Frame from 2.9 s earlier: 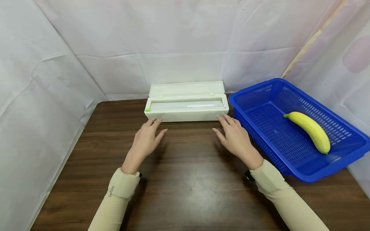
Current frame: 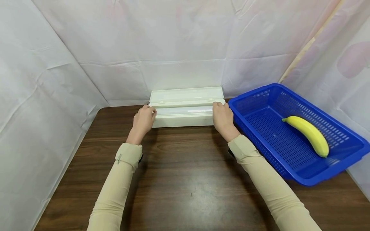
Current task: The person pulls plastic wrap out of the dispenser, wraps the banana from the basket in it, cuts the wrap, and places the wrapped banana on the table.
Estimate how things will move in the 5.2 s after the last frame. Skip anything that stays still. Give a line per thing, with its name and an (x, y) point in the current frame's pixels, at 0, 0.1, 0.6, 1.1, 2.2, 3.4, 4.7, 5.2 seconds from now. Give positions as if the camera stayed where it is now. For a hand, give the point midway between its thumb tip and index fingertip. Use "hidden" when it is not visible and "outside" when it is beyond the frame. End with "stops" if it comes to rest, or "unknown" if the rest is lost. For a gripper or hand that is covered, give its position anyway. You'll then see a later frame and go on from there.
left hand: (154, 113) (154, 113) (152, 112) (152, 111) (152, 111) (149, 105) (147, 101) (146, 101)
right hand: (217, 109) (217, 110) (218, 110) (216, 108) (215, 111) (219, 103) (220, 99) (221, 99)

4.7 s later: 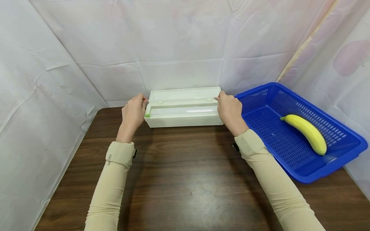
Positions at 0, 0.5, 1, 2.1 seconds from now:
left hand: (145, 101) (144, 101) (143, 99) (140, 94)
right hand: (218, 98) (219, 98) (219, 96) (222, 90)

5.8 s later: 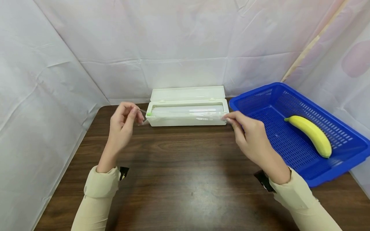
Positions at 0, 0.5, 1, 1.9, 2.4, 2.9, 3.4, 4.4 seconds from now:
clear plastic wrap sheet: (186, 116) (188, 137) (188, 141) (188, 144) stops
left hand: (135, 109) (149, 140) (158, 150) (156, 148) (155, 152) (152, 163) stops
right hand: (226, 118) (224, 153) (218, 167) (218, 175) (219, 179) (219, 178) (227, 171) (294, 87)

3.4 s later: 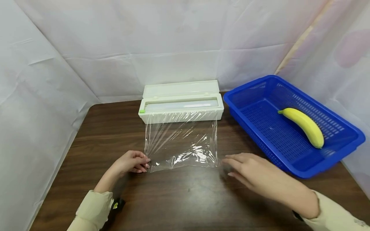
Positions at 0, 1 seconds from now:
right hand: (223, 167) (288, 80)

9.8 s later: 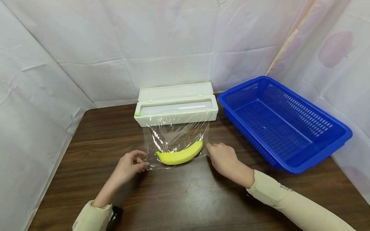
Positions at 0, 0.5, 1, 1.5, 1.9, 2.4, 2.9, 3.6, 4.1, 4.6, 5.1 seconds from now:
yellow banana: (180, 157) (180, 157) (180, 156) (179, 155) (179, 154) (179, 147) (179, 139) (178, 134) stops
clear plastic wrap sheet: (176, 141) (178, 138) (178, 137) (178, 136) (178, 135) (178, 131) (177, 129) (177, 127) stops
left hand: (146, 161) (155, 147) (165, 151) (167, 159) (165, 158) (163, 149) (159, 139) (160, 132) (165, 135) stops
right hand: (208, 153) (197, 146) (192, 146) (191, 153) (192, 150) (192, 141) (191, 135) (188, 132) stops

